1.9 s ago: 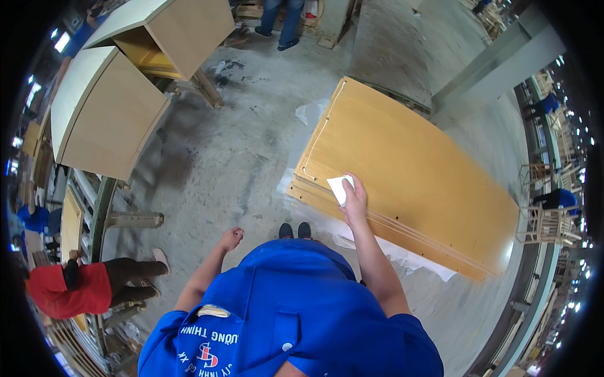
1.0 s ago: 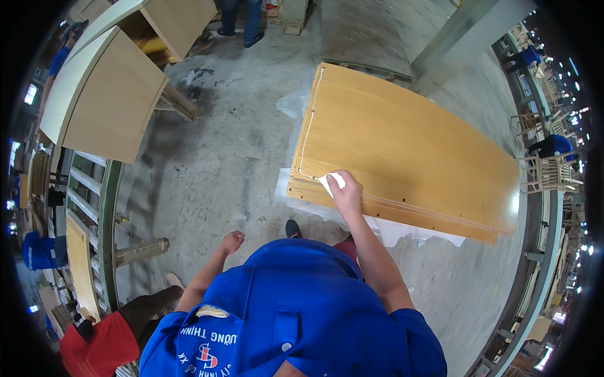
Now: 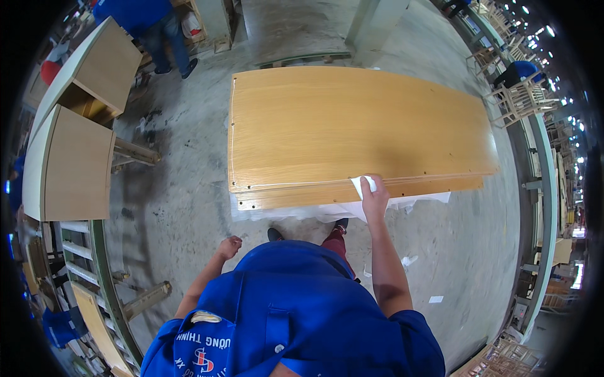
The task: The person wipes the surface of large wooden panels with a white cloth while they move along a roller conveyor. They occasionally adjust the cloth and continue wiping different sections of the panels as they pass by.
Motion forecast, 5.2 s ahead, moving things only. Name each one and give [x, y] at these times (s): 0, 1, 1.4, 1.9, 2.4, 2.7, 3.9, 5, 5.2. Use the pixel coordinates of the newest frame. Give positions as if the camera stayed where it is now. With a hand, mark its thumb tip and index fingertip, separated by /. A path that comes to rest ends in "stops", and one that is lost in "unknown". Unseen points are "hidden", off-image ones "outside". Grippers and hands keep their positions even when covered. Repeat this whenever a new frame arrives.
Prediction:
small white glue squeeze bottle: [364, 185] [414, 182] [428, 180] [437, 180] [465, 176] [471, 177] [479, 178] [470, 172] [472, 172]
left hand: [243, 242]/[243, 241] [272, 235]/[271, 233] [287, 225]/[285, 224] [294, 225]/[292, 223] [317, 220]/[313, 219] [325, 223]/[320, 222] [344, 255]/[343, 255] [384, 236]/[381, 236] [390, 232]/[386, 232]
right hand: [364, 178]/[367, 176] [414, 174]/[416, 173] [429, 175]/[431, 175] [438, 173]/[440, 173] [467, 170]/[469, 170] [473, 172]/[474, 172] [486, 171]/[478, 171] [470, 169]/[470, 167] [472, 169]/[472, 167]

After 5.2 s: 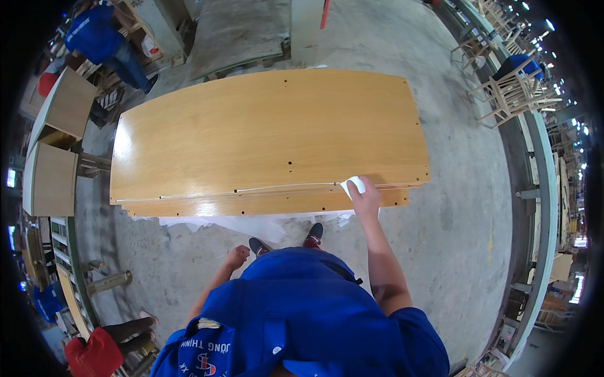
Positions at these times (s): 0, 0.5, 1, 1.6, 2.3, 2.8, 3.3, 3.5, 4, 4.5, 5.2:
small white glue squeeze bottle: [354, 186] [388, 186] [425, 185] [431, 185] [433, 173] [429, 140] [424, 124] [423, 123] [419, 103] [413, 81] [390, 80]
left hand: [251, 251]/[251, 250] [251, 250]/[252, 249] [266, 242]/[266, 240] [270, 243]/[269, 244] [276, 247]/[274, 247] [274, 251]/[274, 253] [275, 254]/[274, 254] [275, 251]/[274, 252] [273, 256]/[271, 256] [274, 258]/[273, 259] [275, 253]/[274, 255]
right hand: [350, 182]/[356, 178] [386, 181]/[391, 178] [425, 180]/[428, 178] [431, 179]/[434, 179] [432, 169]/[436, 169] [427, 135]/[431, 135] [421, 121]/[425, 120] [421, 120]/[425, 120] [416, 100]/[419, 100] [410, 78]/[413, 77] [391, 72]/[392, 73]

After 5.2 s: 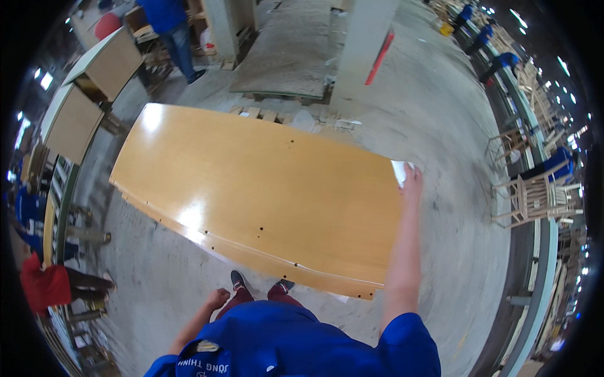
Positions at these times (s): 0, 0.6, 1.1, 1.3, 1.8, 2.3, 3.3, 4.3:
small white glue squeeze bottle: [402, 171] [306, 144] [306, 143] [304, 147] [293, 188] [280, 228] [260, 250] [126, 349]
left hand: [232, 293]/[231, 293] [214, 312]/[216, 313] [211, 306]/[213, 305] [211, 308]/[213, 307] [212, 308]/[215, 308] [214, 305]/[218, 304] [218, 304]/[221, 302] [121, 354]/[121, 353]
right hand: [405, 163]/[408, 162] [301, 137]/[311, 134] [301, 137]/[313, 134] [299, 141]/[309, 139] [286, 183]/[296, 179] [274, 224]/[283, 219] [258, 241]/[259, 238] [124, 338]/[127, 350]

